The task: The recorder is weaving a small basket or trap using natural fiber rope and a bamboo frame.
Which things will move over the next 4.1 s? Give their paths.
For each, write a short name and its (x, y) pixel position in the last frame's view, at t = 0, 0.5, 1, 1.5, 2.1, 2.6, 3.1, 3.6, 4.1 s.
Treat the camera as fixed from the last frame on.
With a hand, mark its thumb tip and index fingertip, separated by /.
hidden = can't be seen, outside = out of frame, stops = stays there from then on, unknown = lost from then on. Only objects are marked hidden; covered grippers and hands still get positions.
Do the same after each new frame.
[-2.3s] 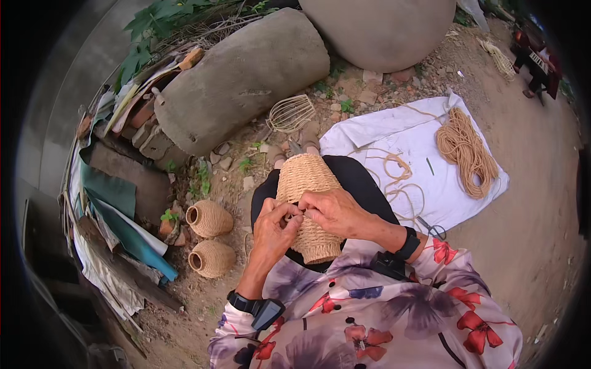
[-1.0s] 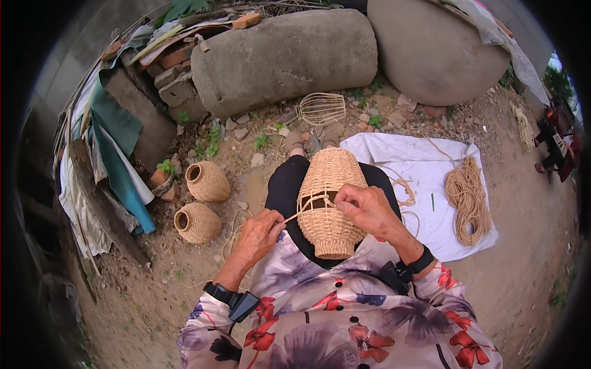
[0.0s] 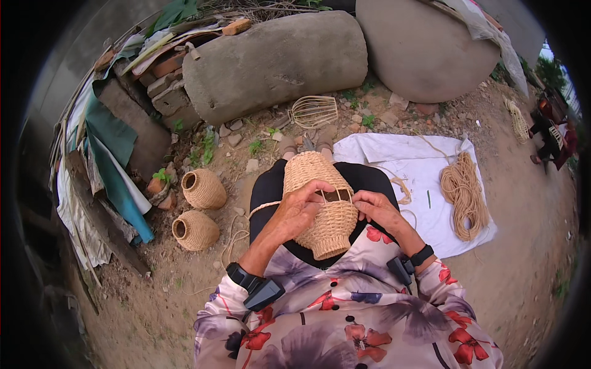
long weaving rope strand: (268, 205) (291, 203) (285, 182) (281, 186) (278, 199) (287, 194) (293, 188) (349, 188) (351, 164)
left hand: (318, 206)/(329, 190) (294, 206)/(298, 202) (311, 195)/(306, 176) (308, 202)/(299, 187) (304, 209)/(288, 199) (279, 198)/(275, 197) (305, 199)/(301, 190) (293, 209)/(287, 199) (308, 201)/(307, 197)
right hand: (355, 207)/(350, 207) (339, 202)/(330, 194) (328, 211)/(326, 206) (326, 210)/(323, 204) (325, 196)/(317, 185) (337, 202)/(335, 187) (337, 204)/(337, 190) (349, 190)/(350, 191) (352, 186)/(351, 190)

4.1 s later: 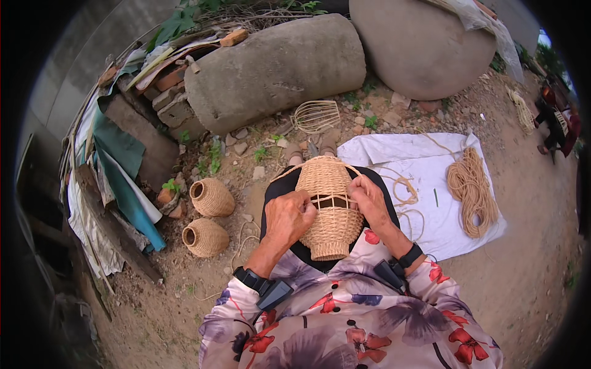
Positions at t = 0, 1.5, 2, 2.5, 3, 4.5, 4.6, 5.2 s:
long weaving rope strand: (349, 167) (362, 173) (388, 156) (279, 206) (310, 197) (288, 203) (280, 203) (297, 209)
left hand: (308, 205)/(307, 201) (311, 198)/(308, 186) (293, 206)/(282, 196) (265, 206)/(260, 196) (300, 206)/(301, 200) (274, 209)/(273, 209) (260, 211)/(260, 212) (293, 211)/(290, 208)
right hand: (351, 189)/(351, 193) (361, 191)/(360, 201) (436, 207)/(444, 218) (353, 207)/(348, 203) (356, 208)/(350, 204) (372, 208)/(360, 201) (372, 208)/(360, 201) (368, 211)/(356, 202)

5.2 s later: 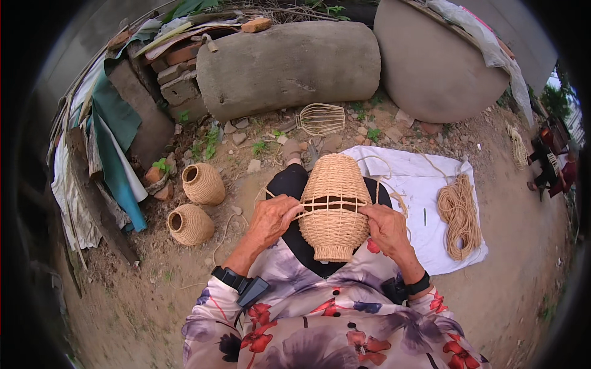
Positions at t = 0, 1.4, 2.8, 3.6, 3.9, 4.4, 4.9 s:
partly woven rope basket: (334, 205) (337, 206) (326, 202) (310, 202) (302, 201) (300, 201) (338, 200)
long weaving rope strand: (303, 208) (231, 223) (297, 199) (373, 188) (339, 184) (325, 216) (392, 232)
left hand: (299, 210)/(295, 207) (160, 228)/(156, 228) (316, 223)/(322, 201) (308, 211)/(313, 208) (300, 217)/(305, 218) (302, 218)/(305, 218) (362, 244)/(363, 228)
right hand: (373, 220)/(363, 210) (378, 222)/(366, 212) (348, 224)/(342, 215) (420, 234)/(418, 237) (384, 272)/(382, 275) (377, 263)/(378, 262) (378, 249)/(374, 243)

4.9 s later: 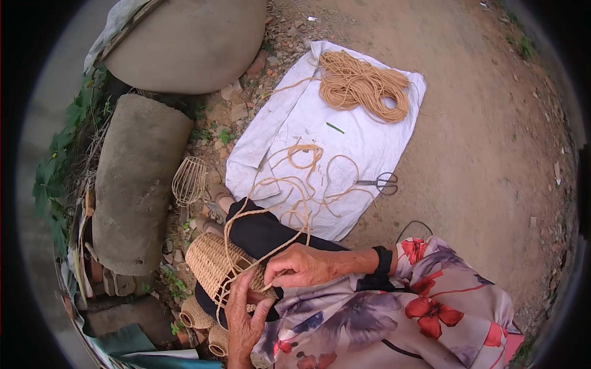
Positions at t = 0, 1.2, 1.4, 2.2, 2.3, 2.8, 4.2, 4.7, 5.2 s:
partly woven rope basket: (224, 271) (219, 270) (228, 274) (223, 279) (223, 279) (235, 263) (237, 259) (234, 271) (236, 271)
long weaving rope strand: (277, 247) (263, 243) (218, 313) (250, 324) (245, 315) (200, 292) (227, 293) (246, 313) (228, 302)
left hand: (261, 295)/(249, 282) (215, 329)/(202, 314) (208, 334)/(211, 332) (214, 348)/(198, 343) (235, 331)/(221, 320) (234, 303)/(238, 295) (223, 304)/(225, 301) (230, 289)/(233, 283) (209, 292)/(212, 288)
right hand: (279, 278)/(273, 276) (230, 318)/(230, 310) (248, 284)/(243, 279) (262, 279)/(264, 274) (251, 301)/(251, 295) (194, 252)/(193, 247) (243, 235)/(238, 235) (219, 276)/(215, 273) (216, 282)/(219, 278)

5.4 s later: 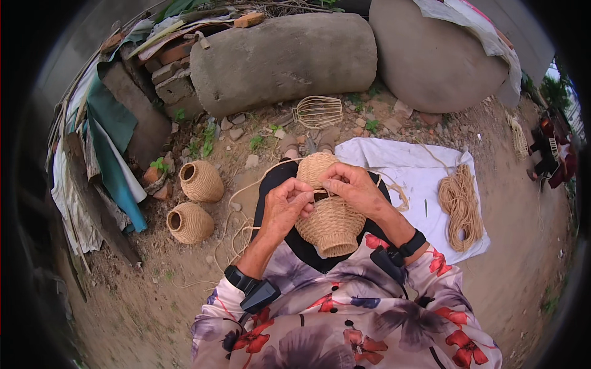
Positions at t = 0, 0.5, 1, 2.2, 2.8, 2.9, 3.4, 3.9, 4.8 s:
partly woven rope basket: (327, 203) (328, 203) (329, 193) (334, 197) (329, 195) (329, 196) (331, 191) (330, 199) (332, 199)
long weaving rope strand: (312, 192) (326, 189) (321, 194) (369, 197) (347, 197) (344, 196) (315, 190) (321, 192) (338, 204)
left hand: (310, 192)/(313, 191) (320, 192)/(324, 182) (322, 207)/(322, 183) (331, 195)/(332, 193) (340, 201)/(349, 189) (341, 206)/(350, 187) (320, 205)/(316, 184) (309, 198)/(311, 192) (333, 208)/(330, 204)
right hand: (327, 183)/(326, 185) (341, 192)/(338, 189) (335, 206)/(339, 202) (371, 190)/(369, 185) (355, 204)/(351, 198) (352, 206)/(349, 199) (324, 204)/(331, 202) (335, 202)/(339, 200) (344, 201)/(346, 210)

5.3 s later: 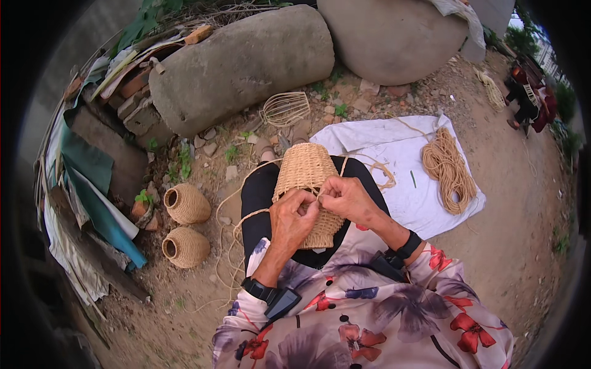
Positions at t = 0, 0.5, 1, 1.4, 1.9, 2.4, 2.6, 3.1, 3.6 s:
left hand: (315, 203)/(312, 201) (301, 192)/(302, 195) (304, 192)/(305, 193) (304, 192)/(306, 193) (307, 194)/(307, 195) (305, 196)/(302, 191) (306, 201)/(302, 191) (306, 200)/(303, 194) (308, 208)/(302, 205)
right hand: (322, 199)/(325, 199) (321, 193)/(325, 192) (319, 196)/(318, 193) (318, 199)/(317, 194) (319, 196)/(317, 188) (312, 190)/(319, 188) (308, 184)/(316, 190) (318, 204)/(320, 199) (317, 210)/(323, 204)

